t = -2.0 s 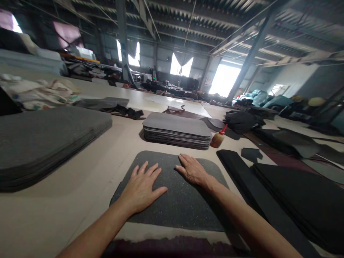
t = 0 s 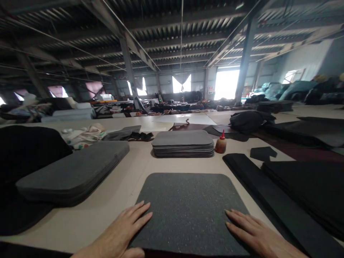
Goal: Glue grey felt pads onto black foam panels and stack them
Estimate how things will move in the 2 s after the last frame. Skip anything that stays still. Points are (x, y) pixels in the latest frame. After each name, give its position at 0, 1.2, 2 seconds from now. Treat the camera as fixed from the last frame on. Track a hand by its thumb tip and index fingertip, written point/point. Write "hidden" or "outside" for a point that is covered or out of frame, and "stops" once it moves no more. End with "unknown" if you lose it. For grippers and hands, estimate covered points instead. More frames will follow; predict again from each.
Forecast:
grey felt-covered panel: (189, 209) (182, 110) (180, 136)
left hand: (140, 256)/(152, 215) (146, 114)/(151, 109) (152, 137)/(151, 137)
right hand: (255, 257)/(224, 225) (211, 106)/(208, 103) (210, 133)/(211, 131)

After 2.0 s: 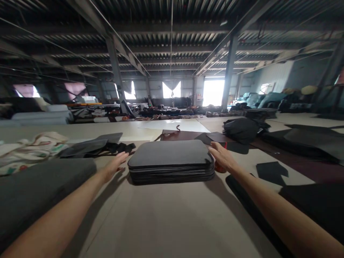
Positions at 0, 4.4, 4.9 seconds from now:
right hand: (210, 149)/(210, 144) outside unknown

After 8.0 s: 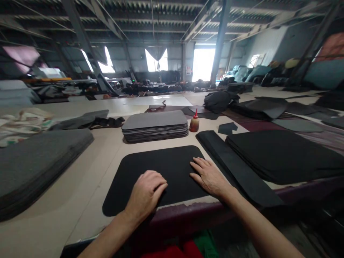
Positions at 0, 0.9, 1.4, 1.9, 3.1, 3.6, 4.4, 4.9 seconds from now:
glue bottle with red nozzle: (194, 123) (194, 123) (197, 119) (200, 115) (136, 185) (133, 186) (129, 176) (135, 153)
left hand: (166, 184)/(166, 186) (189, 201)/(189, 184) (185, 190)/(187, 186) (187, 189)/(189, 185) (194, 199)/(189, 179) (194, 200)/(191, 181) (193, 197)/(188, 177) (193, 197)/(189, 174)
right hand: (191, 175)/(190, 163) (196, 139)/(197, 129) unknown

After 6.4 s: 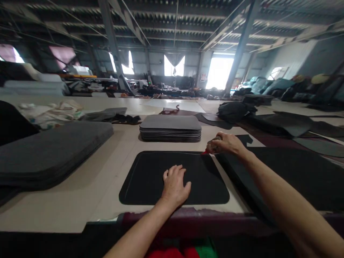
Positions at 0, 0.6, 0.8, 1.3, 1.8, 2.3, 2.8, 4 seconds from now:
glue bottle with red nozzle: (214, 146) (220, 148) (221, 148) (232, 159) (250, 181) (261, 196) (258, 198) (167, 186)
left hand: (188, 183)/(186, 171) (171, 181)/(170, 166) (172, 181)/(164, 165) (173, 181)/(164, 164) (173, 181)/(164, 163) (173, 181)/(165, 163) (173, 182)/(165, 163) (167, 160)/(166, 160)
right hand: (213, 141)/(216, 140) (219, 142)/(223, 140) (221, 142)/(225, 141) (231, 152)/(233, 150) (252, 173)/(252, 172) (266, 190)/(264, 187) (263, 191)/(260, 187) (169, 180)/(170, 177)

